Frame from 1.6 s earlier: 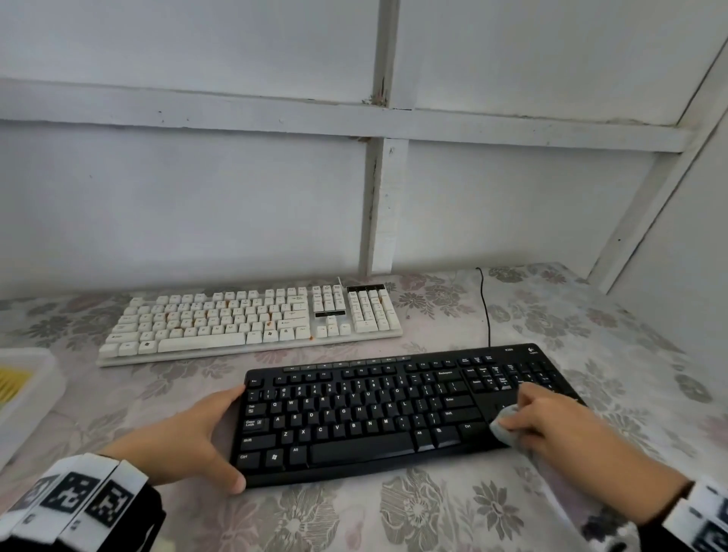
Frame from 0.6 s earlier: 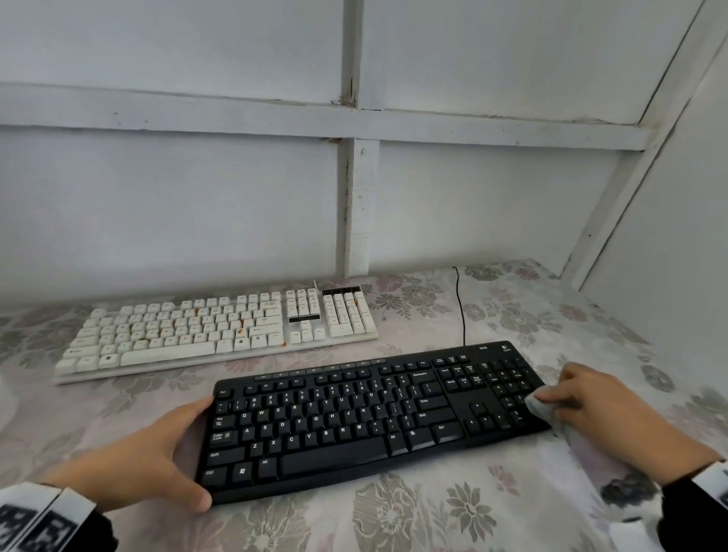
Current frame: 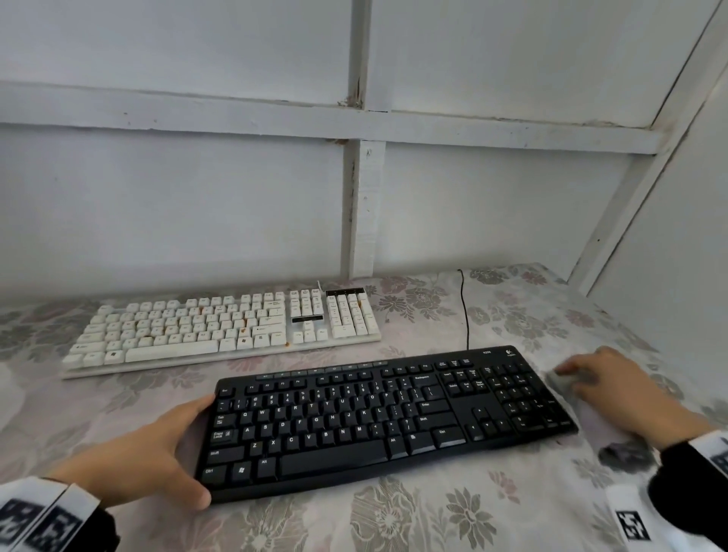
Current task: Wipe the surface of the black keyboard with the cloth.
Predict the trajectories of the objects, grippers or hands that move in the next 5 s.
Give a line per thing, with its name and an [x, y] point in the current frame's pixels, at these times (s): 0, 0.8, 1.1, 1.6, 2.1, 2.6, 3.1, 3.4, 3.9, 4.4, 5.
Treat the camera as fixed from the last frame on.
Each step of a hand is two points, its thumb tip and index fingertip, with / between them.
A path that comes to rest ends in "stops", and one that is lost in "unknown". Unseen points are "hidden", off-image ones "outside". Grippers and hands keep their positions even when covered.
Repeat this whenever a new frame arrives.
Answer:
black keyboard: [384, 419] [379, 421] [381, 418] [376, 410] [377, 400] stops
grey cloth: [591, 419] [572, 430] [584, 446] [574, 433] [302, 409] [54, 425] outside outside outside outside outside
left hand: [192, 530]/[227, 398] [200, 519]/[227, 391] [198, 541]/[232, 392] [205, 519]/[227, 399] [162, 484]/[180, 402] outside outside outside outside outside outside
right hand: [569, 388]/[546, 382] [556, 400]/[545, 388] [570, 425]/[564, 427] [526, 403]/[500, 386] [275, 379]/[247, 368] [43, 388]/[27, 378] outside outside outside outside [103, 410]/[149, 353]

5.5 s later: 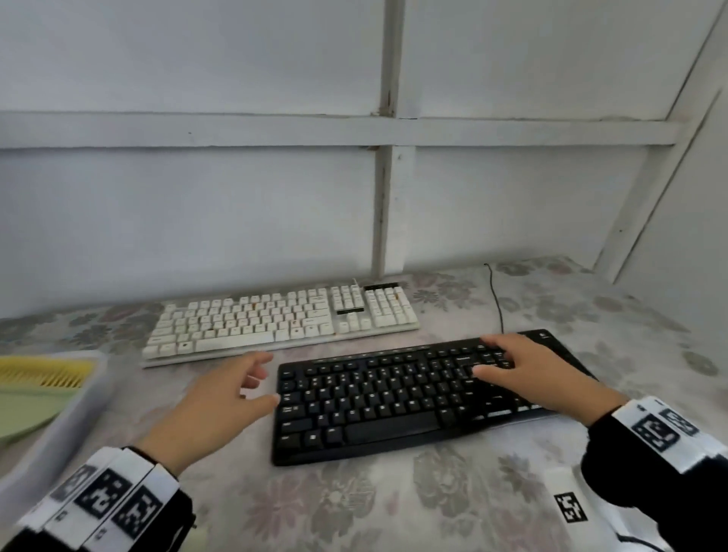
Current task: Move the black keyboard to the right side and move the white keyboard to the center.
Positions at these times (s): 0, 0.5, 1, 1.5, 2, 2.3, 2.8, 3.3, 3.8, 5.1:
black keyboard: [430, 392] [441, 392] [439, 390] [515, 364] [543, 323] [517, 311] [502, 304] [496, 302] [518, 291] [518, 291]
left hand: [278, 397]/[277, 356] [322, 443]/[310, 386] [322, 469]/[330, 392] [441, 431]/[410, 364] [492, 366]/[470, 325] [484, 341]/[427, 310] [458, 329]/[415, 297] [454, 319]/[427, 302] [353, 329]/[328, 299] [185, 371]/[157, 338]
right hand: [473, 367]/[478, 335] [562, 394]/[552, 358] [572, 415]/[550, 364] [653, 376]/[628, 334] [659, 330]/[639, 305] [623, 311]/[607, 292] [607, 303]/[595, 289] [600, 297]/[595, 284] [470, 300]/[465, 270] [393, 338]/[394, 320]

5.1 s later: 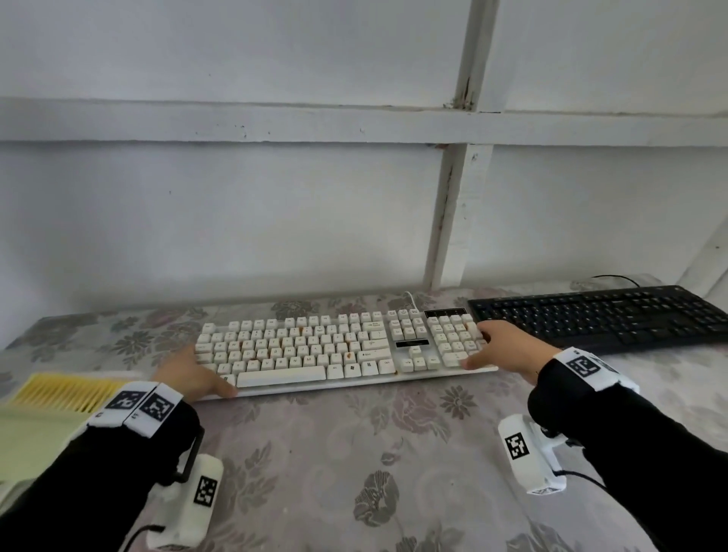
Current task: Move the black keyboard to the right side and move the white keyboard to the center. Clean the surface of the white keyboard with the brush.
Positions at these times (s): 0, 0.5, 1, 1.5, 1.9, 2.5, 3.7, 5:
white keyboard: [341, 349] [358, 407] [409, 443] [437, 449] [420, 454] [420, 454] [420, 454] [433, 447]
green brush with yellow bristles and dustpan: [40, 427] [40, 427] [40, 427] [40, 427] [40, 427] [80, 414] [472, 363] [598, 387]
left hand: [232, 396]/[202, 353] [225, 474]/[200, 425] [256, 533]/[230, 459] [276, 521]/[256, 455] [114, 531]/[106, 449] outside [208, 482]/[190, 380] outside/[252, 456]
right hand: [463, 371]/[463, 349] [515, 426]/[509, 391] [590, 477]/[578, 436] [582, 451]/[579, 390] [313, 417]/[305, 386] [11, 513]/outside [493, 358]/[516, 347] [637, 383]/[640, 373]

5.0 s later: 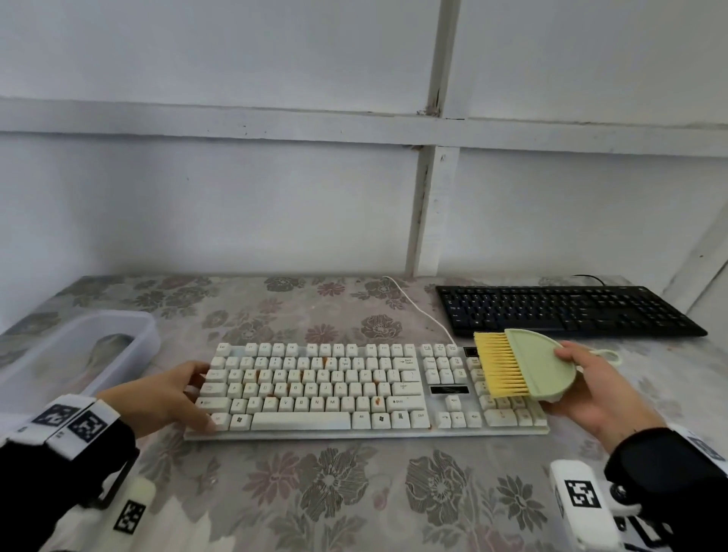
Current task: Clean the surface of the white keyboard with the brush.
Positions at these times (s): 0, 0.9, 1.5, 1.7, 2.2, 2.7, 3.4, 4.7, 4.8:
green brush with yellow bristles and dustpan: [535, 364] [548, 363] [615, 364] [611, 350] [573, 363] [575, 348] [557, 336] [557, 349] [547, 353]
left hand: [209, 451]/[225, 383] [211, 434]/[222, 350] [214, 436]/[224, 350] [215, 438]/[226, 351] [221, 447]/[230, 349] [224, 449]/[237, 350] [218, 448]/[230, 360] unknown
right hand: [553, 354]/[553, 344] [567, 352]/[566, 342] [638, 360]/[646, 351] [631, 332]/[638, 305] [576, 361]/[580, 330] [594, 345]/[580, 304] [574, 332]/[558, 291] [569, 340]/[550, 297] [559, 340]/[539, 300]

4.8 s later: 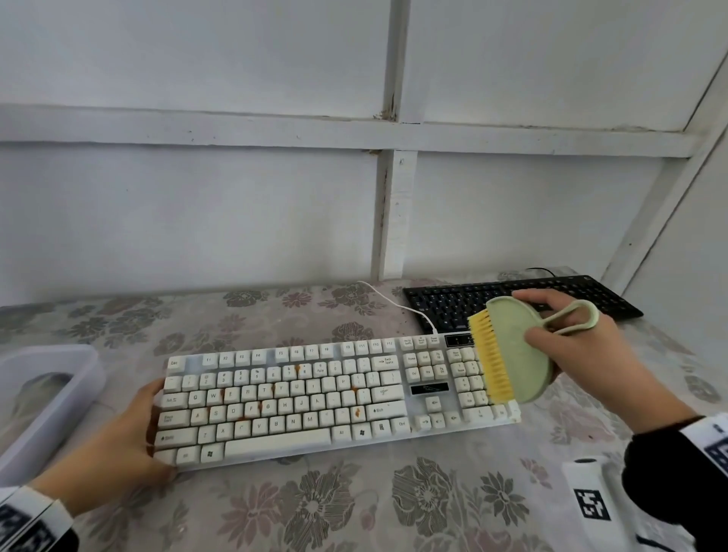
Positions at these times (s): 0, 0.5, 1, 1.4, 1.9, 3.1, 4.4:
green brush with yellow bristles and dustpan: [516, 348] [532, 414] [516, 389] [512, 351] [513, 401] [487, 364] hidden
right hand: [528, 335]/[507, 299] [532, 387]/[508, 365] [525, 374]/[500, 346] [526, 342]/[504, 305] [514, 370]/[491, 346] [497, 345]/[474, 316] unknown

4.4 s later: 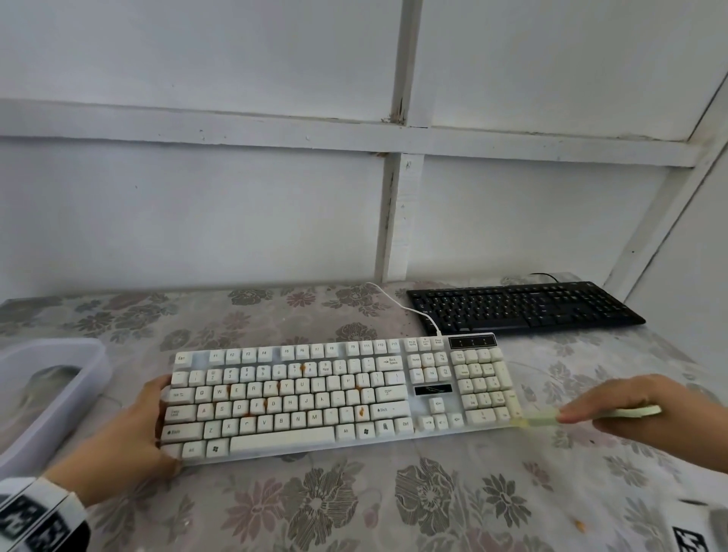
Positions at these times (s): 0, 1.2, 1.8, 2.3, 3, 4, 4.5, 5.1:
green brush with yellow bristles and dustpan: hidden [478, 357] [474, 391] [455, 411] [457, 423] [439, 360] [453, 404] [421, 431]

